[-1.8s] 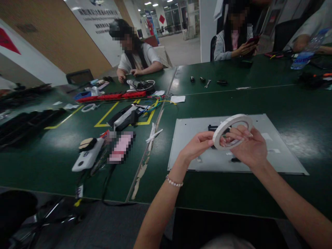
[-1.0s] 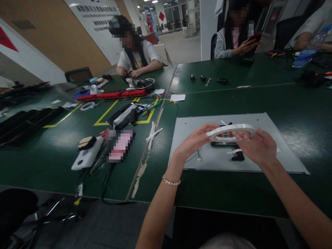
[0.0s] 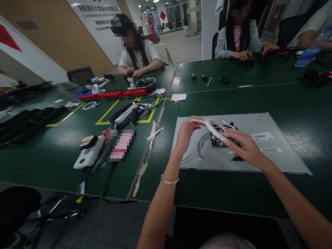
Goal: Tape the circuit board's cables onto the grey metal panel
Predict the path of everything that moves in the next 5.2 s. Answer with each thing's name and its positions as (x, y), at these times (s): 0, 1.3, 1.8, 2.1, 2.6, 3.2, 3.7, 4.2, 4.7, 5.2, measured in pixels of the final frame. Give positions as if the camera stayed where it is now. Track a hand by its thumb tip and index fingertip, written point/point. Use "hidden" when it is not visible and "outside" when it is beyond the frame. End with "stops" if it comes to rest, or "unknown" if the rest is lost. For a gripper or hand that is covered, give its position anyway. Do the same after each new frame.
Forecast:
white tape roll: (218, 133) (223, 130) (229, 125) (233, 123) (236, 123) (231, 126) (232, 126) (231, 127) (230, 128) (225, 129)
left hand: (191, 119)/(201, 122) (200, 122)/(198, 118) (199, 123)/(195, 117) (201, 125)/(197, 119) (201, 124)/(201, 120) (212, 133)/(214, 131) (217, 137)/(218, 136) (220, 139)/(219, 144) (222, 137)/(223, 145) (221, 133)/(222, 142)
right hand: (226, 145)/(219, 140) (229, 140)/(224, 136) (231, 135)/(228, 131) (235, 131)/(231, 126) (233, 133)/(232, 129) (226, 139)/(224, 135) stops

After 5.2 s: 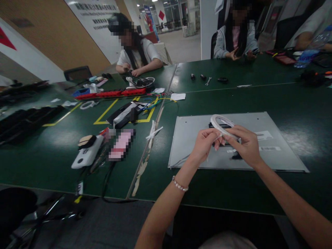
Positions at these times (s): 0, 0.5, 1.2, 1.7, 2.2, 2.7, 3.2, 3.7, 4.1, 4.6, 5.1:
white tape roll: (225, 127) (238, 115) (238, 114) (229, 110) stops
white tape strip: hidden (201, 131) (211, 132) (208, 133) (205, 127) (206, 130) (209, 128) (208, 128) (211, 127) (208, 131) (206, 130)
left hand: (221, 131)/(221, 140) (200, 118)/(203, 124) (210, 125)/(210, 119) (206, 124)/(206, 118) (206, 123)/(204, 118) (200, 122)/(203, 120) (180, 116)/(190, 118) (214, 126)/(215, 127) (212, 125)/(211, 120) (205, 122)/(203, 122) (199, 121)/(196, 120)
right hand: (226, 138)/(223, 134) (241, 125)/(240, 121) (236, 115)/(237, 115) (228, 114)/(225, 108) (210, 136)/(209, 134) (212, 138)/(212, 139) (216, 138)/(215, 140) (215, 138)/(214, 138) (214, 139)/(213, 138) (212, 142)/(212, 140) (210, 144)/(209, 134)

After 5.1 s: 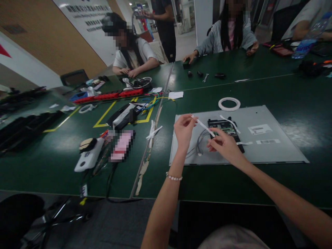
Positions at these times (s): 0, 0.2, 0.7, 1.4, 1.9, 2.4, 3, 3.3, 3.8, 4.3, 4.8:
white tape strip: (204, 127) (205, 124) (206, 131) (203, 138) (202, 137) (202, 137) (203, 137) (203, 137) (204, 139) stops
left hand: (197, 118)/(194, 117) (197, 117)/(194, 117) (200, 121)/(198, 121) (197, 131)/(198, 128) (197, 133)/(200, 128) (197, 133)/(200, 127) (200, 131)/(200, 126) (201, 131)/(203, 126) (200, 132)/(203, 125) (189, 126)/(184, 117) (189, 126)/(180, 119)
right hand: (209, 141)/(208, 131) (211, 139)/(212, 125) (218, 140)/(208, 135) (210, 143)/(207, 144) (208, 144)/(204, 144) (208, 144)/(204, 144) (209, 144)/(204, 145) (209, 145)/(205, 146) (214, 146)/(205, 141) unknown

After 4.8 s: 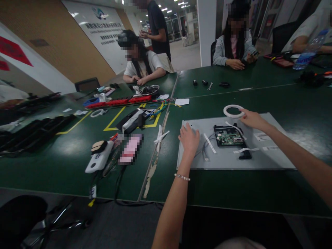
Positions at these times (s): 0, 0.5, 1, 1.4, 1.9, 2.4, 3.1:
white tape roll: (234, 111) (221, 102) (220, 99) stops
grey metal panel with circuit board: (241, 142) (241, 142) (241, 142) (241, 142) (250, 142) (263, 144) (280, 141)
white tape strip: (210, 143) (210, 143) (210, 143) (210, 143) (216, 145) (230, 142) (252, 128)
left hand: (196, 131)/(187, 124) (197, 130)/(188, 124) (196, 130)/(188, 124) (196, 129)/(188, 124) (201, 129)/(192, 123) (208, 129)/(203, 122) (202, 126)/(200, 123)
right hand: (240, 118)/(238, 109) (224, 114)/(222, 107) (219, 111)/(219, 104) (226, 114)/(226, 113) (218, 153)/(210, 143) (211, 169)/(201, 163) (224, 133)/(221, 128)

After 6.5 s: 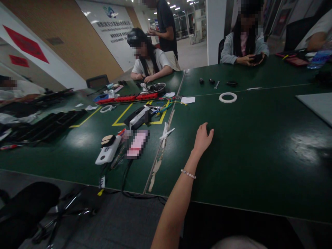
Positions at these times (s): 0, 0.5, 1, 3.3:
circuit board in black holder with cables: hidden hidden (279, 124) (245, 136)
left hand: (213, 130)/(209, 123) (213, 130)/(209, 123) (213, 129)/(209, 123) (233, 144)/(239, 137)

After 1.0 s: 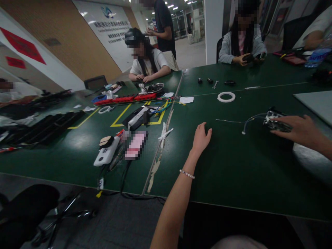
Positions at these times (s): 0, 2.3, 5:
circuit board in black holder with cables: (277, 122) (243, 136) (243, 136)
white tape strip: hidden (248, 129) (218, 152)
left hand: (211, 129)/(208, 123) (231, 143)/(237, 136) (229, 143)/(235, 135)
right hand: (275, 132)/(273, 120) (254, 135)/(249, 133) (295, 111)/(291, 104)

